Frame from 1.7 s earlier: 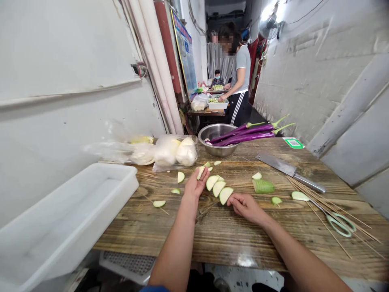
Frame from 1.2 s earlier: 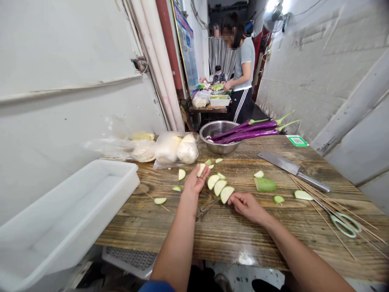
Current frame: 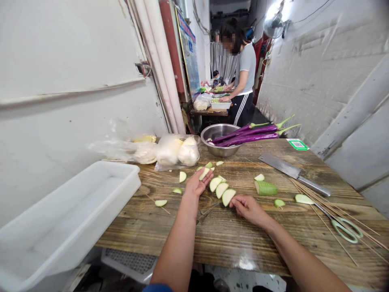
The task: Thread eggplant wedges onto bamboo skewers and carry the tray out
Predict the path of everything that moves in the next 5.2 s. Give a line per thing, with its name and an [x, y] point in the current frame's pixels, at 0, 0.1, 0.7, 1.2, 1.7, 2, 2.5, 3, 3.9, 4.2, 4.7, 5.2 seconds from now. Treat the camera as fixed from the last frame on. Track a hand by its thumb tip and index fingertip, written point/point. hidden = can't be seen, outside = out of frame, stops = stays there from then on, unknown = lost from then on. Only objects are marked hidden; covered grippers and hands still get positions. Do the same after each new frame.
bamboo skewer loaded with eggplant wedges: [222, 191] [222, 190] [222, 190] [221, 189] [220, 188] [220, 189] [221, 189] [221, 188] [222, 187] [221, 184] [249, 166] [230, 177]
pale green eggplant wedge: [204, 174] [205, 174] [208, 174] [207, 174] [207, 174] [206, 173] [207, 174] [209, 174] [212, 175] [211, 172] [245, 152] [222, 164]
left hand: [204, 169]/[205, 168] [205, 169]/[205, 168] [207, 170]/[209, 168] [207, 169]/[208, 167] [206, 169]/[207, 169] [204, 169]/[205, 169] [206, 169]/[208, 168] [208, 169]/[211, 169] [213, 169]/[216, 171] [201, 165]/[214, 166] [221, 177]/[219, 170] [225, 174]/[227, 173]
right hand: [231, 201]/[231, 209] [231, 202]/[231, 209] [230, 201]/[231, 208] [230, 200]/[230, 207] [229, 200]/[228, 207] [230, 200]/[229, 208] [229, 200]/[228, 208] [230, 200]/[229, 208] [230, 199]/[229, 206] [230, 197]/[229, 204] [252, 180]/[247, 185] [237, 188]/[235, 195]

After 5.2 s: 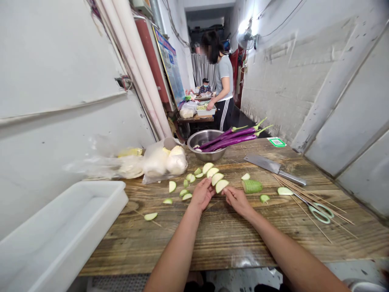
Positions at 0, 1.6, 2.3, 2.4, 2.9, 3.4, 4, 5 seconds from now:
bamboo skewer loaded with eggplant wedges: [217, 179] [82, 222] hidden hidden hidden hidden hidden hidden
pale green eggplant wedge: [208, 168] [97, 205] hidden hidden hidden hidden hidden hidden
thin bamboo skewer: hidden hidden hidden hidden [309, 197] [301, 190] [282, 184] [222, 211]
pale green eggplant wedge: hidden hidden hidden hidden hidden [244, 186] [236, 190] [196, 175]
left hand: [212, 178]/[214, 176] [99, 218]/[92, 215] [121, 191]/[111, 196] [147, 185]/[145, 188] [249, 196]/[246, 179] [246, 194]/[246, 180] [241, 190]/[239, 189] [193, 173]/[195, 171]
right hand: [224, 189]/[223, 196] [222, 193]/[220, 200] [219, 195]/[219, 203] [222, 194]/[221, 200] [320, 197]/[319, 200] [323, 200]/[319, 200] [285, 202]/[288, 204] [216, 201]/[211, 198]

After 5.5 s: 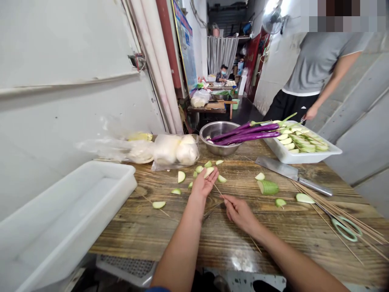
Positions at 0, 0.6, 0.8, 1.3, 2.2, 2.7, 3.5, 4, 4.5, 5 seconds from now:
pale green eggplant wedge: [209, 172] [210, 172] [210, 172] [210, 172] [211, 172] [210, 173] [211, 173] [214, 174] [216, 174] [219, 176]
left hand: [207, 169]/[208, 168] [208, 170]/[210, 168] [208, 169]/[210, 168] [208, 169]/[210, 168] [208, 169]/[211, 168] [208, 170]/[210, 168] [209, 170]/[212, 168] [212, 171]/[214, 169] [214, 171]/[217, 170] [217, 172]/[220, 172]
right hand: [224, 200]/[218, 197] [227, 199]/[220, 194] [227, 199]/[220, 194] [227, 199]/[220, 194] [227, 199]/[219, 195] [226, 199]/[219, 195] [227, 199]/[220, 196] [226, 199]/[220, 200] stops

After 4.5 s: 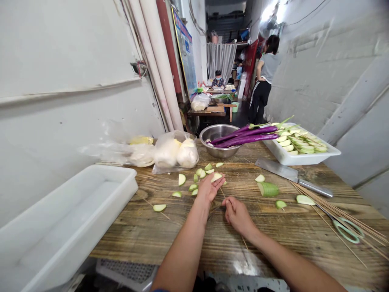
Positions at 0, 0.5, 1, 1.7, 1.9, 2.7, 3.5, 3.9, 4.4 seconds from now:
pale green eggplant wedge: [216, 177] [219, 178] [221, 179] [223, 180] [222, 179] [226, 182] [229, 183] stops
left hand: [214, 174]/[216, 172] [217, 175]/[219, 174] [219, 176]/[222, 175] [221, 176]/[224, 176] [219, 175]/[224, 176] [224, 177]/[228, 178] [225, 178]/[230, 179] [226, 179]/[231, 180] [229, 180]/[232, 181]
right hand: [226, 200]/[222, 206] [224, 200]/[221, 205] [224, 200]/[222, 204] [223, 199]/[222, 203] [224, 197]/[222, 201] [227, 193]/[223, 198] [229, 193]/[224, 195] [229, 192]/[225, 195] [230, 192]/[227, 196]

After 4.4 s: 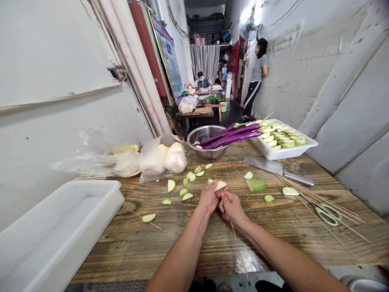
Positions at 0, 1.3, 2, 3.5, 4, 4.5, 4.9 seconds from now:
thin bamboo skewer: [231, 221] [228, 215] [234, 208] hidden [236, 192] [247, 180] [244, 178]
pale green eggplant wedge: [220, 186] [210, 179] [227, 180] hidden [232, 180] [249, 168] [246, 169]
small stack of green eggplant slices: hidden [253, 186] [253, 186] [253, 186] [253, 186] [244, 188] [235, 191]
left hand: [218, 180]/[221, 181] [206, 175]/[209, 175] [219, 176]/[222, 176] unknown
right hand: [219, 192]/[217, 196] [218, 199]/[216, 207] [225, 185]/[224, 189] unknown

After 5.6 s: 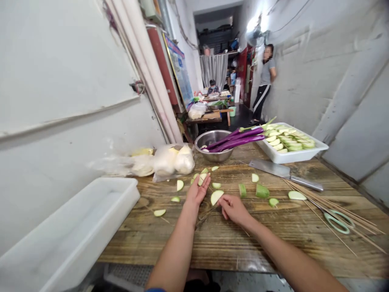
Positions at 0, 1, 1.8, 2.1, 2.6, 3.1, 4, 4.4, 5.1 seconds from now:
pale green eggplant wedge: [202, 178] [200, 178] [201, 178] [202, 179] [204, 180] [205, 180] [207, 180] [208, 181] [211, 182]
left hand: [200, 176]/[202, 174] [198, 174]/[200, 173] [199, 175]/[200, 174] [200, 175]/[201, 175] [202, 175]/[205, 176] [203, 176]/[206, 176] [206, 177]/[208, 177] [206, 177]/[208, 177] [209, 178]/[211, 178]

